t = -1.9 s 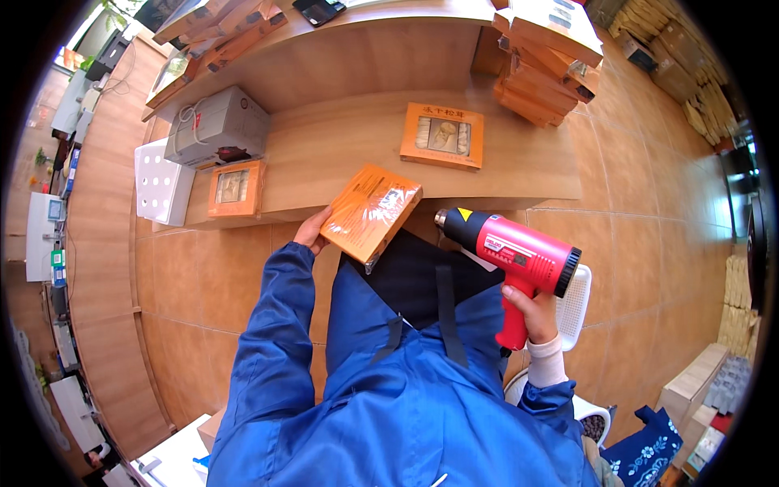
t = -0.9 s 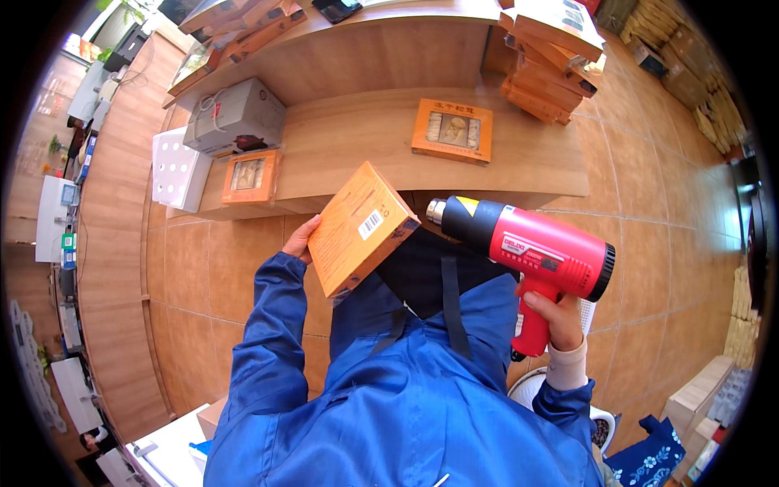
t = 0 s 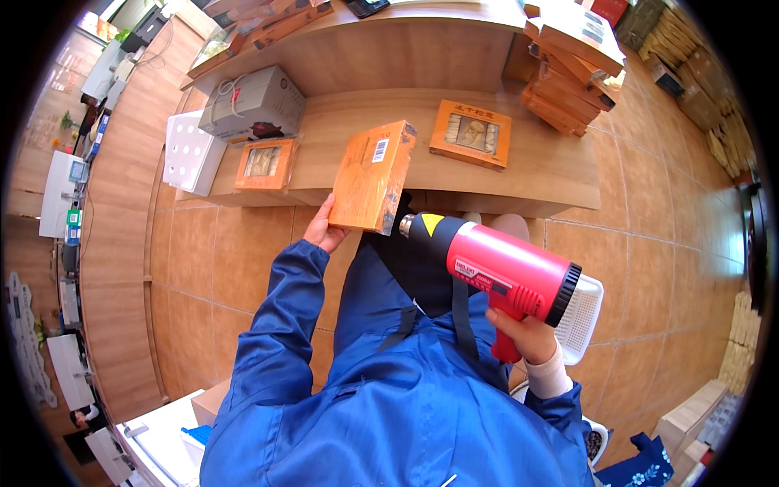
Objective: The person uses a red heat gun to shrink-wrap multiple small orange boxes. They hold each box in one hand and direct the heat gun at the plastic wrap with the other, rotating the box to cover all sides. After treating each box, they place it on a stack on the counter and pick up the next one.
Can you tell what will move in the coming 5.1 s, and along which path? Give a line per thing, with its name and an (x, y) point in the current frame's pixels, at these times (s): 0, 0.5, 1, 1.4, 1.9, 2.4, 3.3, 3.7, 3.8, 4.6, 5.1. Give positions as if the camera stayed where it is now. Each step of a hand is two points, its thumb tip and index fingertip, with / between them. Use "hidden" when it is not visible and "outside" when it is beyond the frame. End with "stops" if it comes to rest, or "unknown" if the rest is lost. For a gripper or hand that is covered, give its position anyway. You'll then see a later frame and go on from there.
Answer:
left hand: (330, 195)/(344, 194) (339, 203)/(353, 201) (358, 220)/(359, 204) (368, 233)/(370, 210) (347, 213)/(351, 205) (401, 240)/(399, 223) (367, 214)/(355, 200) (360, 214)/(349, 200) (359, 214)/(349, 200) (362, 222)/(362, 207) (341, 192)/(350, 196)
right hand: (492, 313)/(499, 290) (515, 280)/(526, 259) (497, 301)/(507, 278) (500, 280)/(511, 259) (488, 303)/(498, 277) (524, 294)/(534, 279) (490, 302)/(499, 283) (501, 302)/(512, 284) (499, 304)/(510, 285) (517, 265)/(529, 243) (512, 304)/(521, 281)

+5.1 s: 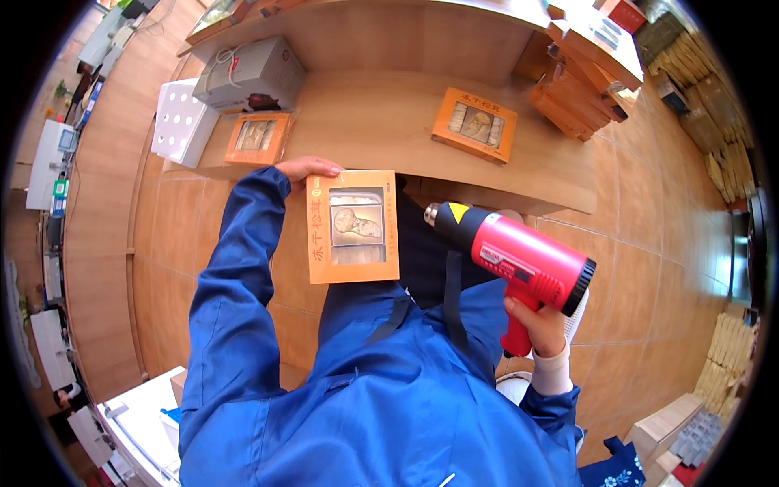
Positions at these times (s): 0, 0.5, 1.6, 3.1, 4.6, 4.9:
left hand: (337, 172)/(346, 177) (379, 164)/(366, 145) (363, 171)/(357, 167) (325, 211)/(337, 195) (304, 186)/(315, 180) (302, 188)/(315, 181)
right hand: (508, 304)/(518, 281) (513, 299)/(516, 284) (521, 287)/(519, 274) (516, 291)/(523, 275) (501, 334)/(504, 318) (492, 340)/(498, 317)

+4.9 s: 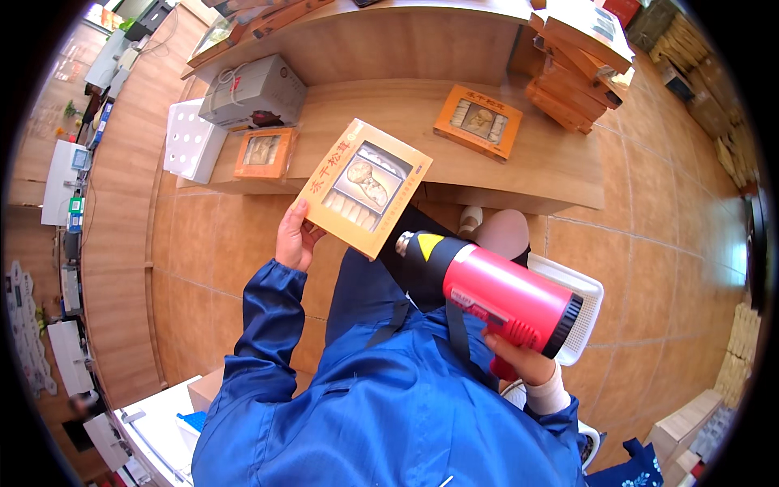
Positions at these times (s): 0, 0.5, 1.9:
left hand: (302, 200)/(315, 193) (306, 207)/(325, 201) (355, 194)/(356, 198)
right hand: (490, 342)/(495, 318) (524, 299)/(533, 283) (506, 300)/(514, 286)

